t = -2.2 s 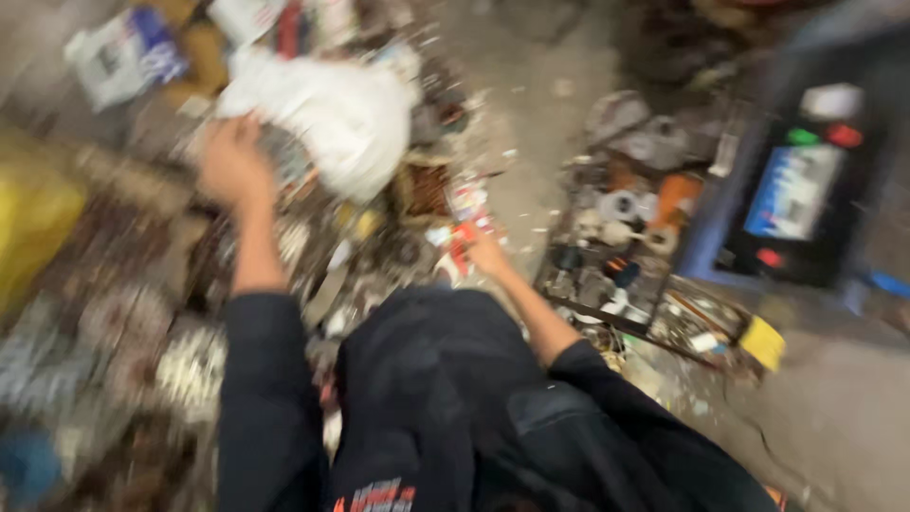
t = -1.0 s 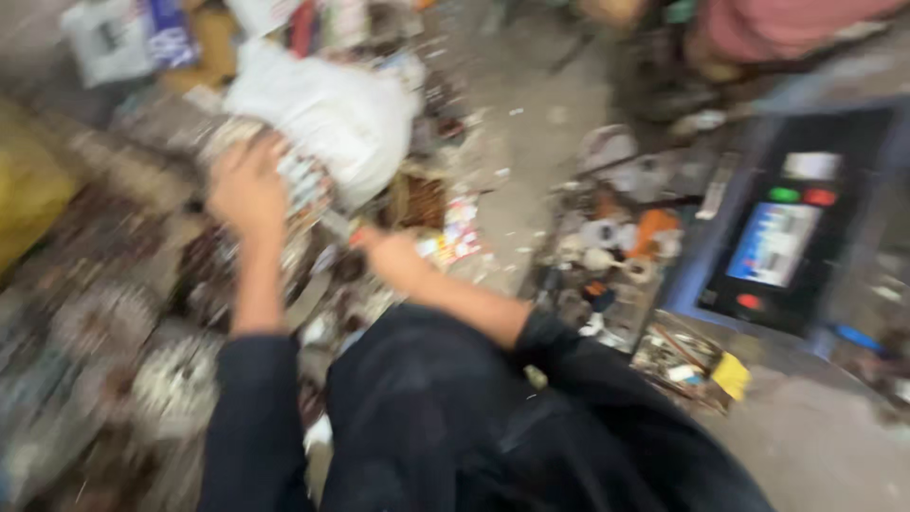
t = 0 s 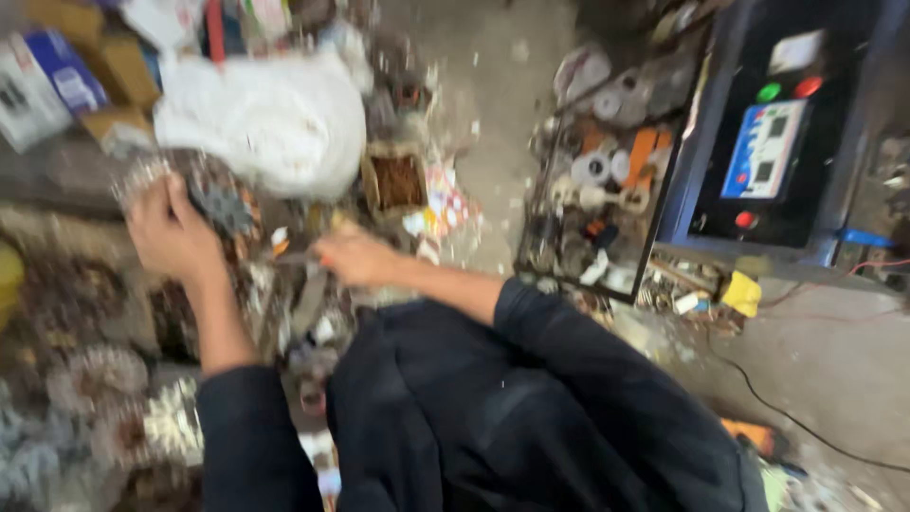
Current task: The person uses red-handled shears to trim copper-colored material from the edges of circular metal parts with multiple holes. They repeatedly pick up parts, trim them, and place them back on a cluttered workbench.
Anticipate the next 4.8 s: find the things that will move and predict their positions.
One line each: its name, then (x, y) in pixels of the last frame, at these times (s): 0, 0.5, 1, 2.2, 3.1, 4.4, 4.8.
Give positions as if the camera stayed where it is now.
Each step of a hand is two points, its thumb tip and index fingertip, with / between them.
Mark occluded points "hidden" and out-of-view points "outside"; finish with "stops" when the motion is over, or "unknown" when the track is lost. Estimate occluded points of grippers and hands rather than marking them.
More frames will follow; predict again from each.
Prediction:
red-handled pliers: (316, 257) (467, 262) (315, 225) (328, 254) (367, 225) (320, 201) (407, 210)
perforated metal stator disc with copper windings: (216, 210) (188, 206) (203, 190) (236, 198) (209, 195) (271, 169) (239, 186)
left hand: (175, 183)/(169, 177) (142, 178)/(131, 176) (175, 150)/(168, 146) (205, 168)/(196, 166) (179, 154)/(168, 149) (235, 141)/(233, 140) (212, 154)/(197, 148)
right hand: (335, 265)/(321, 254) (454, 265)/(459, 267) (324, 239)/(331, 232) (348, 259)/(334, 246) (372, 234)/(375, 233) (330, 217)/(331, 209) (415, 228)/(410, 218)

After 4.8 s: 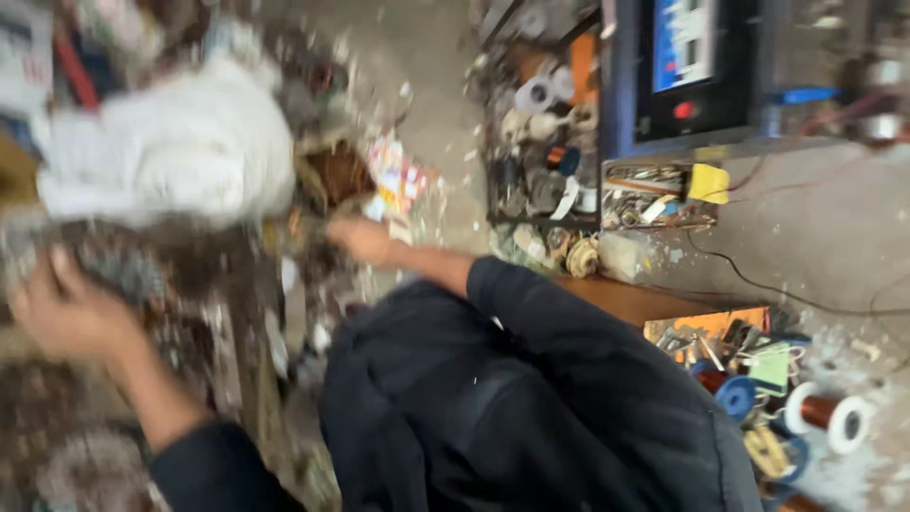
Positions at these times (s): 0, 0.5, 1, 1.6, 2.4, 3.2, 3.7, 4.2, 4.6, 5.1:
red-handled pliers: (324, 233) (412, 235) (227, 274) (225, 275) (407, 247) (257, 250) (220, 268) (257, 267) (418, 232) (258, 262)
perforated metal stator disc with copper windings: (114, 276) (111, 279) (93, 267) (106, 279) (100, 278) (117, 274) (117, 278) (122, 267) (117, 269) (111, 265)
left hand: (63, 255)/(44, 252) (38, 259)/(5, 266) (25, 243)/(26, 238) (35, 253)/(31, 248) (29, 274)/(27, 267) (56, 240)/(57, 238) (58, 239)/(61, 241) (57, 241)/(57, 244) (54, 242)/(53, 240) (45, 237)/(46, 237)
right hand: (338, 249)/(330, 240) (392, 242)/(393, 234) (236, 283)/(240, 271) (222, 269)/(223, 283) (385, 240)/(382, 234) (260, 256)/(262, 252) (224, 271)/(231, 281) (266, 267)/(246, 261) (418, 250)/(415, 244) (269, 270)/(272, 261)

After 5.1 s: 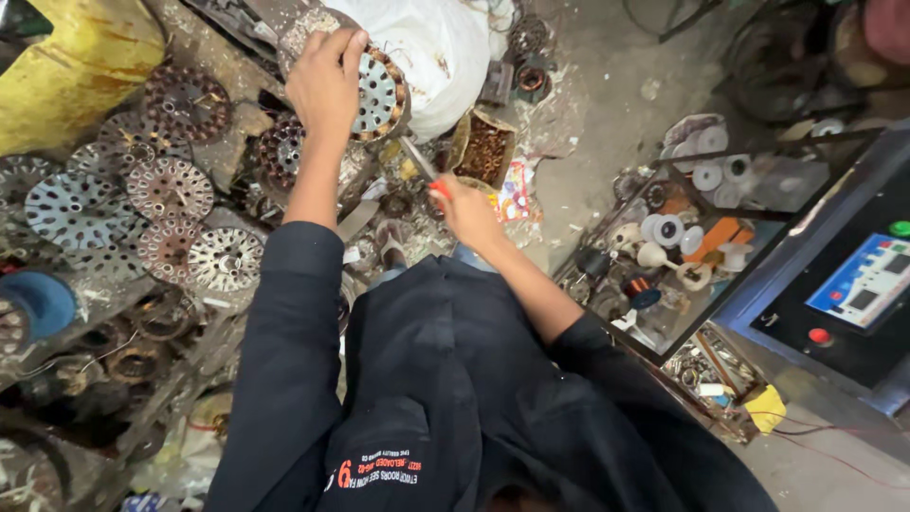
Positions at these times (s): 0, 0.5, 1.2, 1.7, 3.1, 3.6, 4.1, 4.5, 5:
red-handled pliers: (434, 181) (424, 172) (406, 162) (405, 156) (434, 166) (424, 168) (422, 149) (496, 202) (558, 254)
perforated metal stator disc with copper windings: (365, 94) (366, 94) (365, 102) (359, 92) (361, 91) (363, 104) (386, 90) stops
left hand: (358, 39)/(352, 39) (359, 38)/(353, 41) (351, 36)/(347, 36) (341, 35)/(335, 37) (356, 37)/(351, 35) (360, 45)/(353, 42) (377, 39)/(368, 40) (365, 43)/(361, 39) (358, 55)/(352, 49)
right hand: (436, 194)/(442, 189) (422, 183)/(430, 180) (401, 161)/(406, 147) (411, 166)/(412, 148) (434, 175)/(439, 173) (431, 166)/(427, 167) (426, 165)/(427, 149) (492, 208)/(493, 193) (542, 243)/(542, 243)

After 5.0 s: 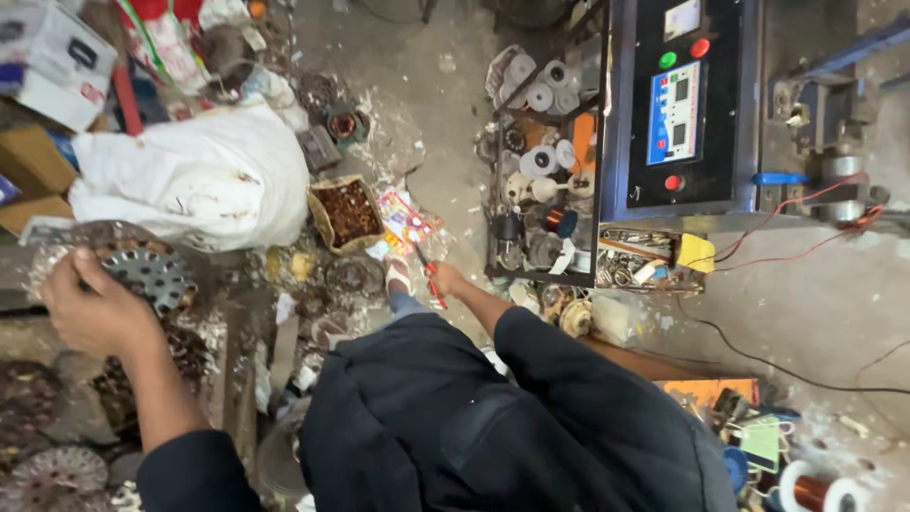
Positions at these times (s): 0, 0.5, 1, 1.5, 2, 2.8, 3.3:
red-handled pliers: (429, 270) (386, 254) (317, 297) (274, 292) (248, 299) (303, 290) (435, 272)
perforated metal stator disc with copper windings: (139, 280) (163, 275) (163, 288) (153, 278) (147, 278) (151, 270) (140, 266)
left hand: (85, 272)/(78, 269) (131, 253)/(123, 245) (121, 256)/(112, 248) (108, 245)/(100, 242) (100, 238)/(99, 241) (103, 234)/(97, 239) (72, 237)/(72, 244)
right hand: (409, 273)/(411, 271) (379, 260)/(383, 262) (324, 307)/(318, 300) (278, 301)/(282, 292) (250, 300)/(254, 308) (309, 292)/(294, 280) (413, 264)/(411, 269)

